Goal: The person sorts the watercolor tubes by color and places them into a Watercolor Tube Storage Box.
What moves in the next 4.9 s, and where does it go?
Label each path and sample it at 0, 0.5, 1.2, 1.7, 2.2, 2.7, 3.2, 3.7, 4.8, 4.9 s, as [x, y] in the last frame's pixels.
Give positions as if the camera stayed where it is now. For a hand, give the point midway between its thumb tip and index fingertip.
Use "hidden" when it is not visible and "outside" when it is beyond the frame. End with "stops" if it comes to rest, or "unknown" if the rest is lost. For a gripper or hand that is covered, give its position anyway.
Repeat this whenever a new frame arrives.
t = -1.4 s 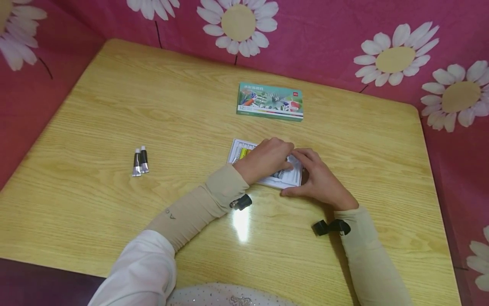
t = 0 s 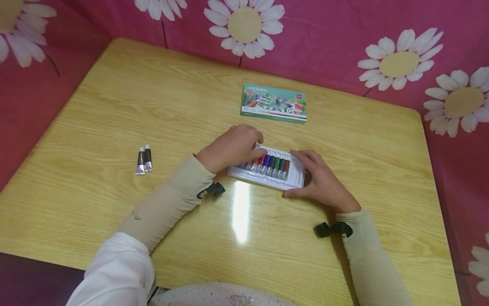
dark brown paint tube: [141, 161] [141, 161] [141, 161] [141, 161] [141, 161] [142, 163] [144, 156] [149, 141] [194, 122] [200, 123]
left hand: [266, 151] [245, 147] [215, 141] [179, 143] [148, 142] [153, 152] [156, 150] [159, 142] [207, 126] [212, 128]

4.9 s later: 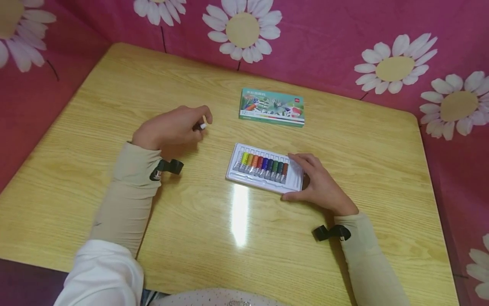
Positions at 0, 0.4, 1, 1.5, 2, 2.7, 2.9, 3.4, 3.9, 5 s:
dark brown paint tube: [199, 127] [218, 130] [239, 135] [258, 142] [272, 148] [290, 155] [292, 158] [289, 162] [293, 162] hidden
left hand: [211, 131] [229, 136] [250, 144] [268, 149] [280, 152] [295, 159] [298, 160] [297, 159] [298, 160] [297, 167]

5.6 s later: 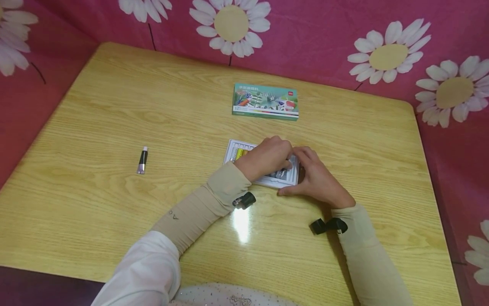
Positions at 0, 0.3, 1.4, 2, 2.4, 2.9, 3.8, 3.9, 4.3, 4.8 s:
left hand: [291, 164] [290, 167] [266, 146] [240, 142] [217, 145] [198, 144] [158, 144] [158, 146] stops

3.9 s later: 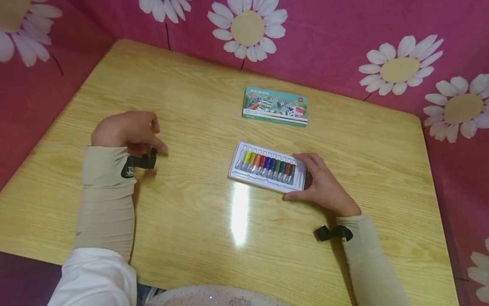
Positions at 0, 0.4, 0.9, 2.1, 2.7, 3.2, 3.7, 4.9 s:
black paint tube: [154, 156] [154, 156] [158, 153] [190, 131] [212, 133] [234, 136] [260, 143] [297, 155]
left hand: [169, 144] [168, 147] [171, 145] [200, 136] [224, 138] [247, 142] [270, 150] [303, 153]

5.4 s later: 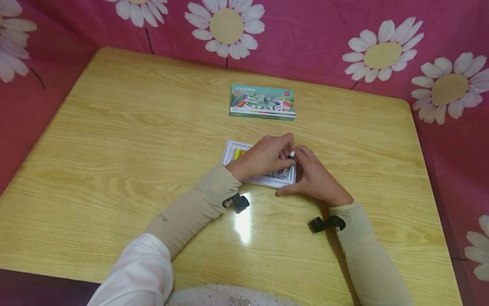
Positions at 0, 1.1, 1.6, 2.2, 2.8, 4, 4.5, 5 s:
left hand: [295, 157] [294, 161] [294, 163] [293, 167] [293, 167] [281, 146] [270, 126] [263, 108]

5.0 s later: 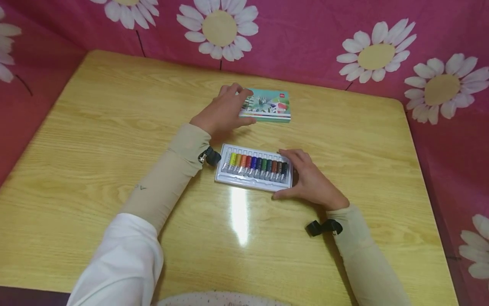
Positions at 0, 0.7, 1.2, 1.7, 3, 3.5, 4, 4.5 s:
dark brown paint tube: [279, 169] [279, 169] [278, 171] [281, 172] [301, 160] [295, 155] [292, 158] [290, 158]
black paint tube: [284, 170] [284, 170] [284, 172] [287, 172] [306, 161] [301, 157] [297, 159] [295, 159]
white plastic paint tray: [254, 167] [254, 167] [254, 169] [257, 169] [277, 153] [272, 149] [268, 153] [266, 154]
green illustrated watercolor box: [258, 105] [258, 105] [258, 107] [241, 109] [195, 127] [200, 135] [205, 138] [204, 140]
left hand: [258, 110] [255, 104] [256, 110] [239, 111] [196, 127] [201, 135] [203, 137] [203, 140]
right hand: [277, 173] [274, 173] [272, 174] [274, 174] [293, 161] [288, 158] [285, 160] [283, 161]

